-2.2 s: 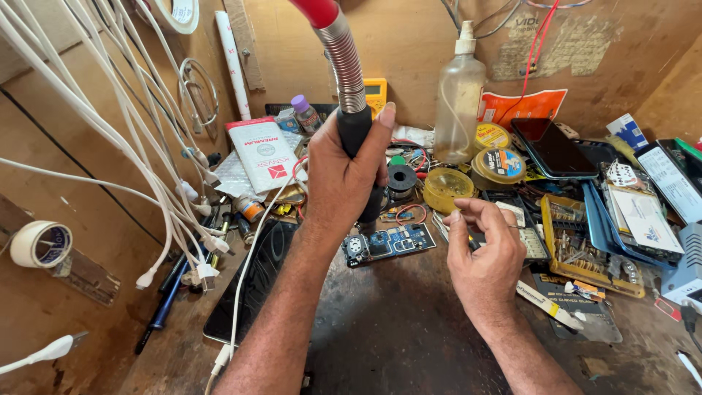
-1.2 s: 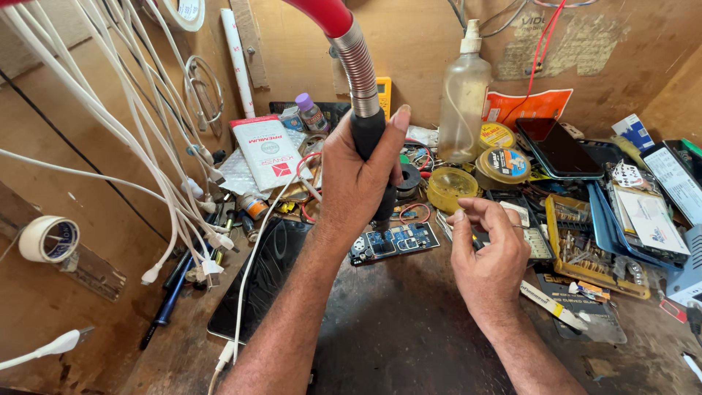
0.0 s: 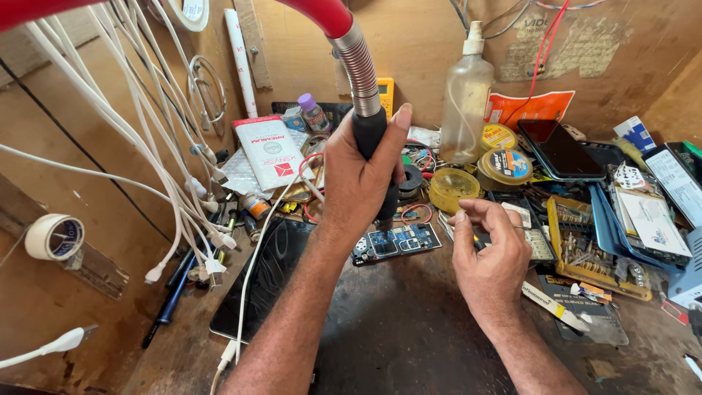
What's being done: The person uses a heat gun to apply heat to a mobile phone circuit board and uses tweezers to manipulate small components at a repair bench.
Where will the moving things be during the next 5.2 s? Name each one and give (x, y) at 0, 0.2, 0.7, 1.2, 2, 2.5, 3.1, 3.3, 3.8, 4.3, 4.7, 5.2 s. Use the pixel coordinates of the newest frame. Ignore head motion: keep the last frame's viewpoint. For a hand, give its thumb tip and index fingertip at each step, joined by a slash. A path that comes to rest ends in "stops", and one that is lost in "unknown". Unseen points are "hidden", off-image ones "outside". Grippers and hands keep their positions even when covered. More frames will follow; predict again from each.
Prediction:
left hand: (406, 115)/(392, 140) (400, 114)/(389, 139) (398, 116)/(387, 139) (393, 110)/(384, 137) (417, 122)/(404, 150) (405, 116)/(394, 142) (401, 116)/(389, 142) (400, 114)/(388, 142) (404, 121)/(393, 149) (410, 124)/(398, 152) (399, 113)/(388, 142) (409, 121)/(397, 147)
right hand: (463, 216)/(465, 207) (462, 217)/(464, 208) (462, 215)/(463, 207) (462, 215)/(465, 206) (461, 214)/(462, 206) (462, 214)/(464, 205) (461, 214)/(464, 205) (439, 224)/(442, 210) (410, 255)/(414, 215) (419, 241)/(425, 213) (427, 234)/(433, 209) (428, 232)/(434, 208)

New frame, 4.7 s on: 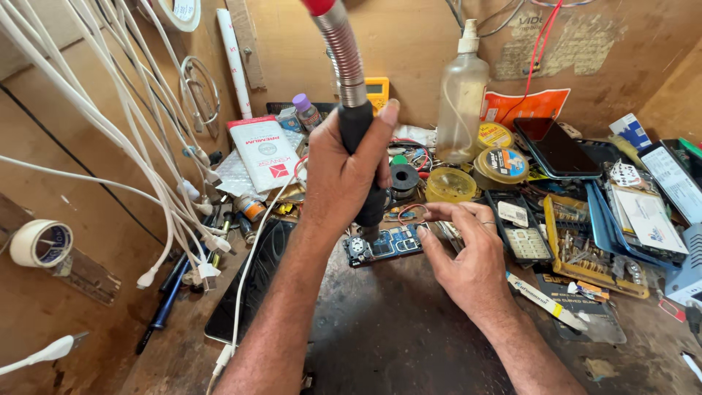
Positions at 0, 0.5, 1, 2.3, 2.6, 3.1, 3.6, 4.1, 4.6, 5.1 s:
heat gun with black handle and red hose: (356, 127) (368, 133) (365, 131) (370, 132) (369, 132) (366, 132) (357, 127) (367, 131) (354, 128) (352, 128)

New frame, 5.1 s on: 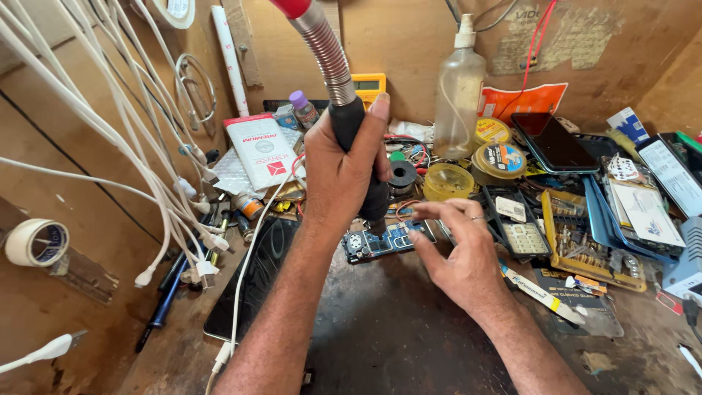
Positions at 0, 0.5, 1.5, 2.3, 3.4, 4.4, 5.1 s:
heat gun with black handle and red hose: (349, 125) (350, 125) (350, 124) (359, 126) (366, 129) (369, 130) (359, 127)
left hand: (382, 105)/(376, 131) (384, 105)/(376, 133) (384, 104)/(376, 133) (396, 108)/(384, 138) (402, 115)/(390, 143) (404, 115)/(390, 145) (396, 109)/(383, 139)
right hand: (415, 237)/(418, 209) (404, 255)/(409, 211) (404, 257)/(410, 212) (420, 230)/(425, 207) stops

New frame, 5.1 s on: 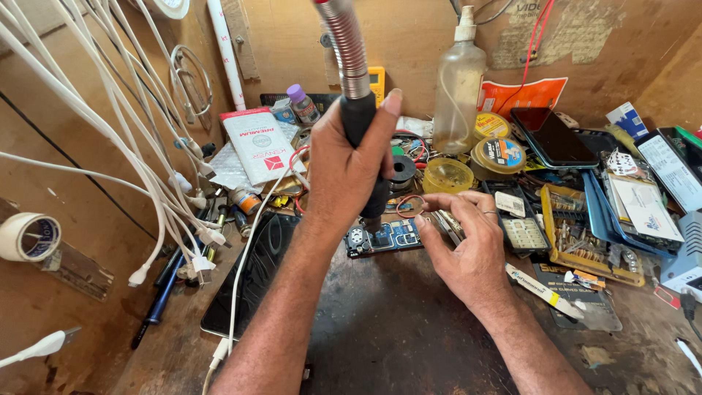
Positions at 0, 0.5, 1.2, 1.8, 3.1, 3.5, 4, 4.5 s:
right hand: (421, 222)/(427, 202) (421, 222)/(427, 203) (420, 222)/(428, 203) (422, 221)/(426, 203) (424, 219)/(430, 202) (424, 219)/(428, 202) (431, 217)/(430, 202) (460, 219)/(444, 203)

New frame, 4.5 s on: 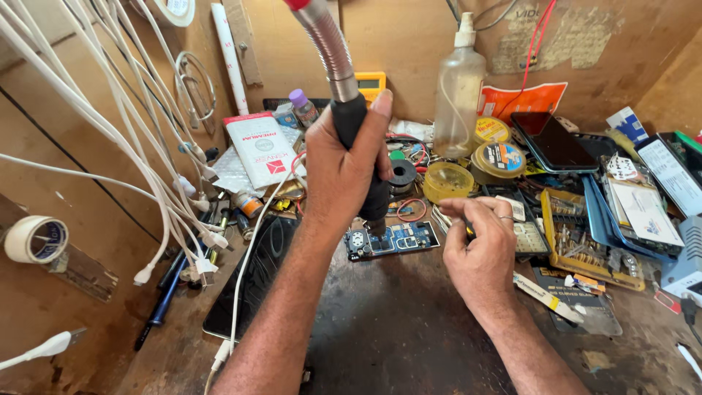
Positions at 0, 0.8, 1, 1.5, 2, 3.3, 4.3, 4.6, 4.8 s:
heat gun with black handle and red hose: (350, 123) (354, 123) (353, 122) (351, 120) hidden (353, 122) (362, 128) (367, 129) (368, 130)
curved metal tweezers: hidden (454, 229) (454, 229) (455, 223) (443, 214) (448, 217) stops
right hand: (461, 223)/(445, 207) (482, 231)/(461, 232) (465, 226)/(461, 216) (442, 228)/(453, 224) (441, 214)/(440, 211) (439, 218)/(450, 211) stops

